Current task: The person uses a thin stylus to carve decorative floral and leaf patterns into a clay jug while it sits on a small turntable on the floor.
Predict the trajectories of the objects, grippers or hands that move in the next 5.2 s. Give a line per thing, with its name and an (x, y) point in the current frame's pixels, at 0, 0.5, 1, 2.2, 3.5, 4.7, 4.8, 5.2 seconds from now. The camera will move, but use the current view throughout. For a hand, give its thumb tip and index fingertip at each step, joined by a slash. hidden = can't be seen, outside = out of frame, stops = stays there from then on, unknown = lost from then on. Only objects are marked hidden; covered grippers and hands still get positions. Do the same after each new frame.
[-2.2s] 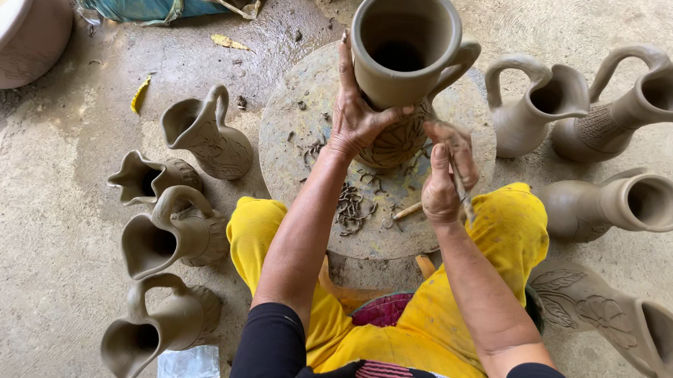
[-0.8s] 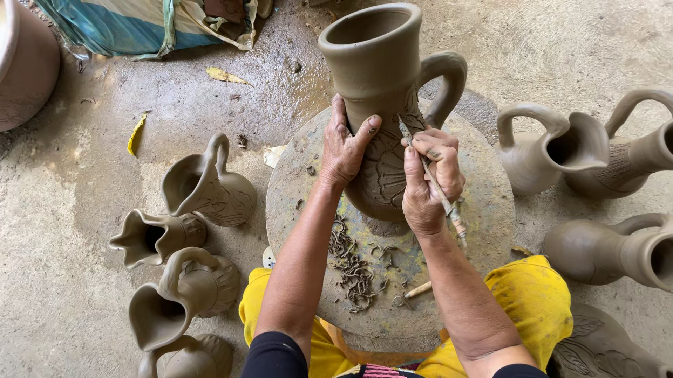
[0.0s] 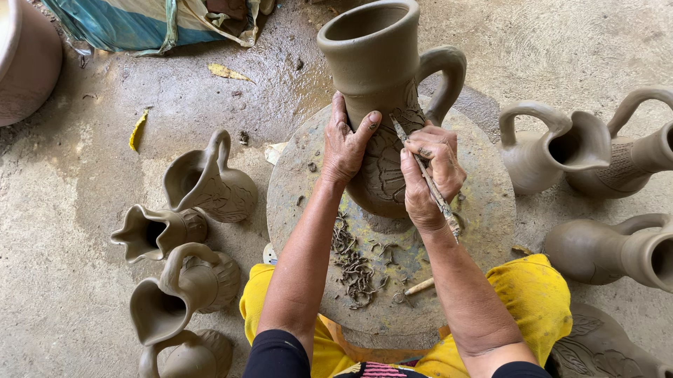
thin clay-covered carving stylus: (426, 176) (430, 173) (433, 173) (436, 158) (416, 157) (482, 156) (498, 163) (486, 195)
left hand: (381, 113)/(353, 83) (381, 114)/(355, 87) (381, 115)/(353, 86) (367, 108)/(341, 86) (349, 105)/(342, 86) (395, 145)/(328, 91) (394, 146)/(329, 92) (368, 139)/(331, 87)
right hand: (403, 149)/(410, 147) (409, 146)/(416, 147) (415, 143)/(420, 142) (407, 137)/(417, 136) (391, 139)/(401, 139) (481, 135)/(451, 121) (506, 138)/(469, 124) (502, 171)/(473, 131)

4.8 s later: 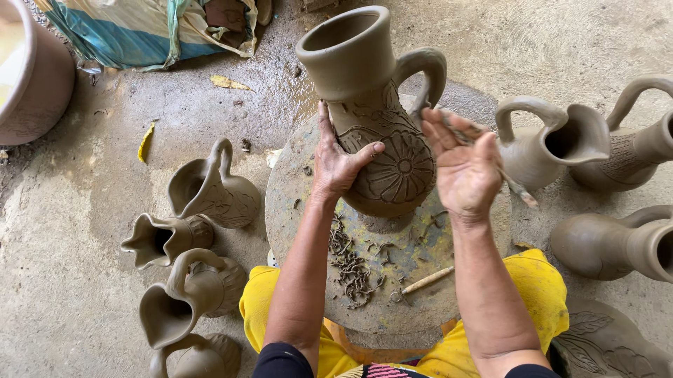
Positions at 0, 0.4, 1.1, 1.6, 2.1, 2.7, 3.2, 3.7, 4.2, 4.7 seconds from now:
tall clay jug with carved flower: (368, 116) (366, 118) (377, 124) stops
thin clay-covered carving stylus: (486, 159) (477, 191) (513, 201) (477, 201) (444, 170) (445, 169) (456, 170) (463, 175) (462, 183) (469, 190)
left hand: (384, 147)/(318, 97) (357, 142)/(320, 92) (361, 110)/(346, 82) (363, 109)/(340, 79) (365, 111)/(347, 87) (366, 111)/(351, 88) (366, 111)/(350, 86) stops
right hand: (492, 133)/(455, 121) (491, 166)/(462, 127) (533, 185)/(481, 174) (473, 189)/(455, 184) (422, 157)/(426, 153) (424, 158)/(429, 153) (434, 156)/(436, 153) (440, 161)/(444, 156) (444, 171)/(446, 167) (452, 179)/(453, 173)

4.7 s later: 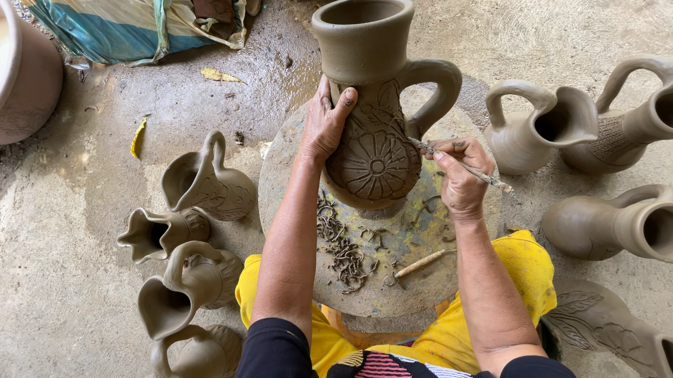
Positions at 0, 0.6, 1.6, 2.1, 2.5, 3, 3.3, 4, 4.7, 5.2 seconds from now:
thin clay-covered carving stylus: (460, 164) (433, 158) (434, 159) (448, 161) (467, 166) (436, 179) (422, 164) (428, 166) (434, 165) (437, 159)
right hand: (442, 155)/(442, 148) (414, 144)/(417, 143) (414, 145)/(417, 142) (430, 152)/(433, 147) (449, 154)/(448, 154) (412, 159)/(409, 162) (400, 149)/(402, 143) (405, 148)/(407, 144) (411, 150)/(411, 147) (413, 144)/(416, 138)

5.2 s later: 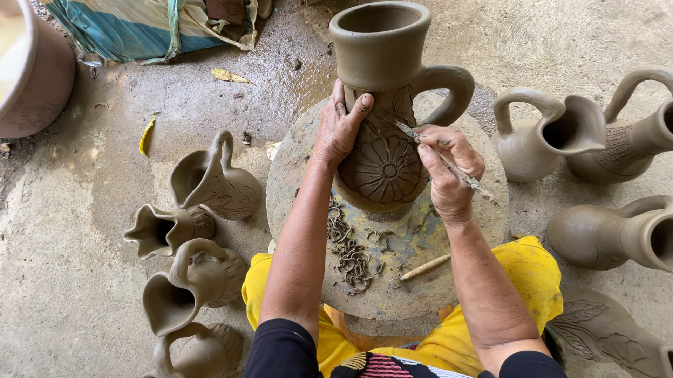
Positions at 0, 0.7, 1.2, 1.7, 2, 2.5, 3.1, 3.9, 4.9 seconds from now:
thin clay-covered carving stylus: (446, 162) (450, 159) (458, 160) (462, 160) (459, 159) (492, 166) (479, 167) (524, 164) (458, 156)
left hand: (373, 95)/(353, 73) (373, 93)/(354, 73) (373, 96)/(354, 75) (373, 96)/(353, 74) (374, 96)/(355, 75) (371, 97)/(353, 73) (365, 109)/(352, 86) (356, 96)/(347, 81) (360, 96)/(350, 85)
right hand: (422, 146)/(426, 140) (432, 148)/(436, 143) (436, 144)/(441, 141) (439, 147)/(442, 142) (435, 149)/(438, 143) (490, 147)/(469, 144) (476, 154)/(462, 157) (490, 157)/(481, 150) (442, 148)/(445, 142)

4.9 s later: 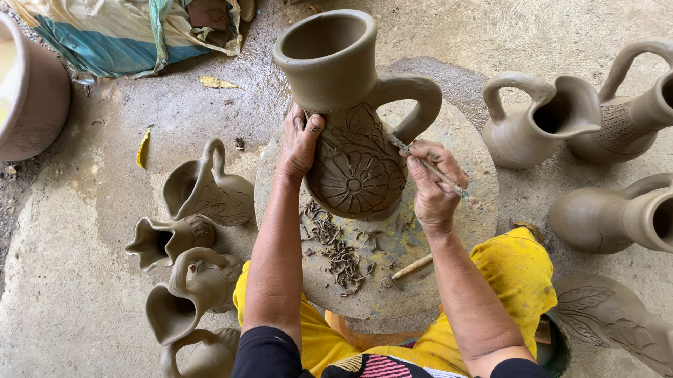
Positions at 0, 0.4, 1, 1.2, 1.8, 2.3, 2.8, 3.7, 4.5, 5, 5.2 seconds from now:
thin clay-covered carving stylus: (429, 166) (433, 167) (432, 165) (434, 165) (433, 164) (432, 164) (441, 176) (438, 163) (436, 162) (462, 169) (463, 170)
right hand: (412, 158)/(413, 153) (410, 159)/(413, 152) (410, 157)/(413, 145) (411, 157)/(414, 145) (412, 157)/(415, 146) (416, 160)/(414, 152) (421, 168)/(416, 162) (411, 154)/(415, 142) (418, 154)/(418, 147) (454, 158)/(435, 157) (430, 157)/(429, 154)

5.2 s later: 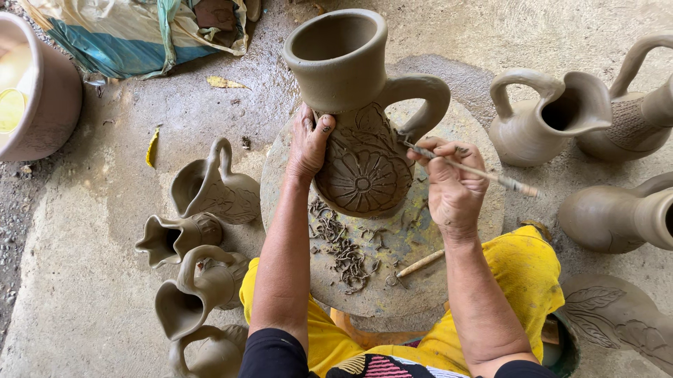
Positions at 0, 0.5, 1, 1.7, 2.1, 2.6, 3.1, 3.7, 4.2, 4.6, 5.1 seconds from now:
thin clay-covered carving stylus: (470, 169) (485, 188) (426, 166) (423, 157) (435, 166) (427, 160) (427, 155) (429, 154) (435, 165) (440, 175) (437, 174)
right hand: (436, 156)/(436, 153) (420, 163)/(425, 164) (409, 146)/(412, 139) (406, 141)/(407, 134) (417, 145)/(417, 141) (411, 142)/(412, 138) (411, 142)/(412, 134) (418, 144)/(417, 135) (415, 149)/(414, 143) (415, 153)/(415, 150) (417, 157)/(414, 155)

